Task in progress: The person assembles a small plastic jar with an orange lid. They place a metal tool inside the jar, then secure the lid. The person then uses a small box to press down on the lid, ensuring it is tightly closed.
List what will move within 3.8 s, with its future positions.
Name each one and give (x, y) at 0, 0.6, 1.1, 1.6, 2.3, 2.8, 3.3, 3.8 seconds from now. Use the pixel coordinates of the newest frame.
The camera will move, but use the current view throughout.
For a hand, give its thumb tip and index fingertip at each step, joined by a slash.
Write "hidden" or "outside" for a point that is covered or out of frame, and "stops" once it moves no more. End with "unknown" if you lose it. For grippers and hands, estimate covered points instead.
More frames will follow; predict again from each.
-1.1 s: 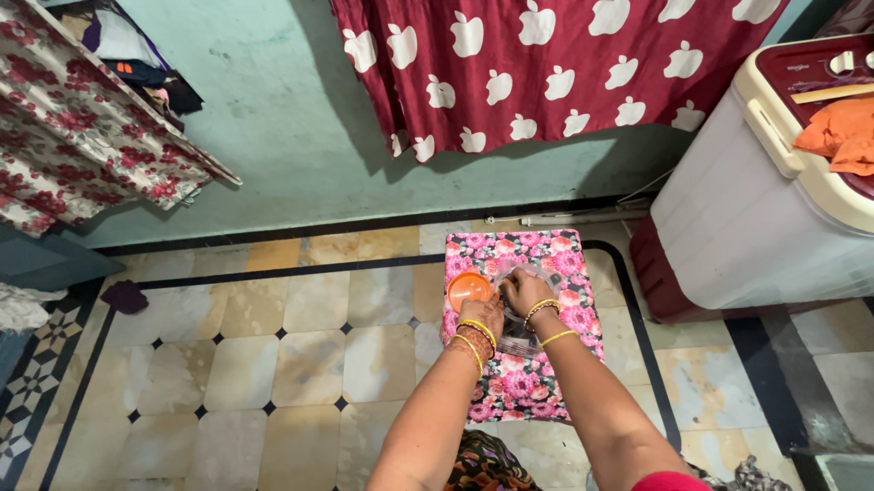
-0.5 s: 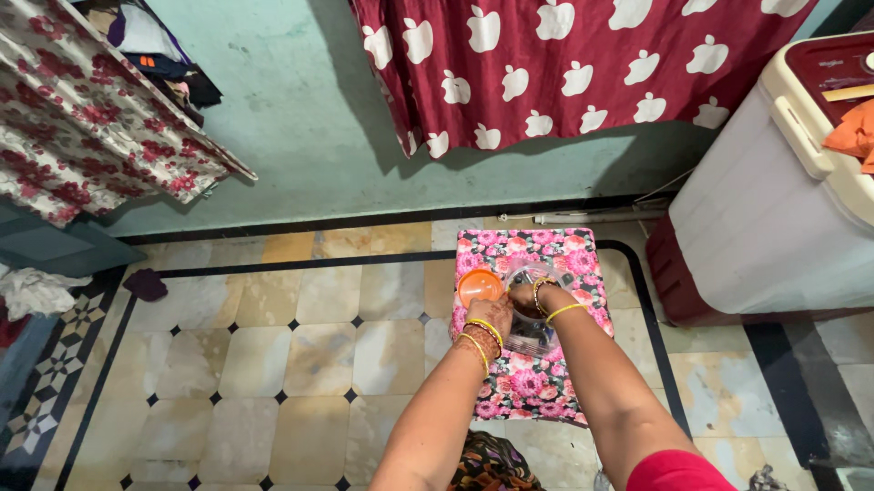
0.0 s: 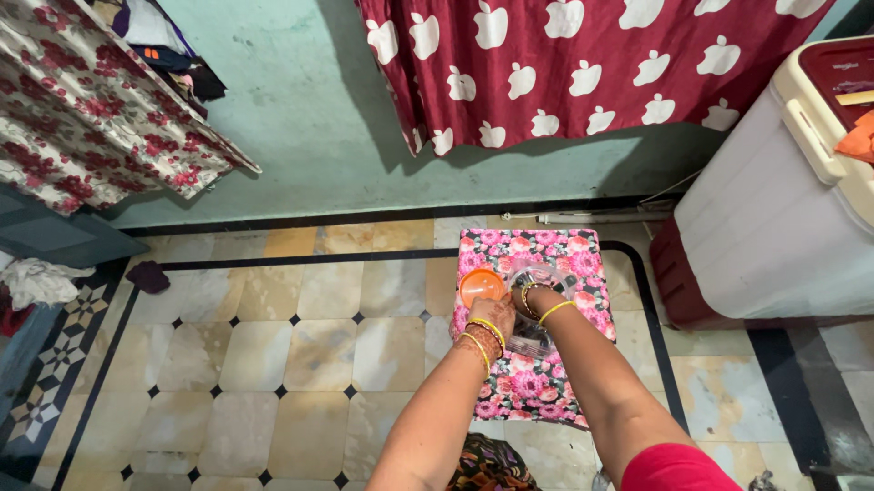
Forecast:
orange round lid: (482, 288) (482, 288) (482, 288) (482, 288) (479, 299) (464, 303) (503, 272) (535, 293)
small metal tool: hidden hidden (517, 287) (517, 296) (518, 302) (516, 303) (532, 310) hidden
left hand: (504, 310)/(508, 300) (504, 310)/(505, 305) (504, 312)/(508, 303) (478, 334)/(481, 300) (475, 323)/(475, 308) (460, 316)/(450, 294) (485, 281)/(479, 265) (518, 292)/(509, 274)
right hand: (510, 296)/(511, 295) (511, 297)/(510, 291) (522, 289)/(527, 277) (531, 296)/(529, 277) (529, 303)/(529, 284) (528, 301)/(528, 282) (557, 306)/(565, 279) (566, 303)/(566, 272)

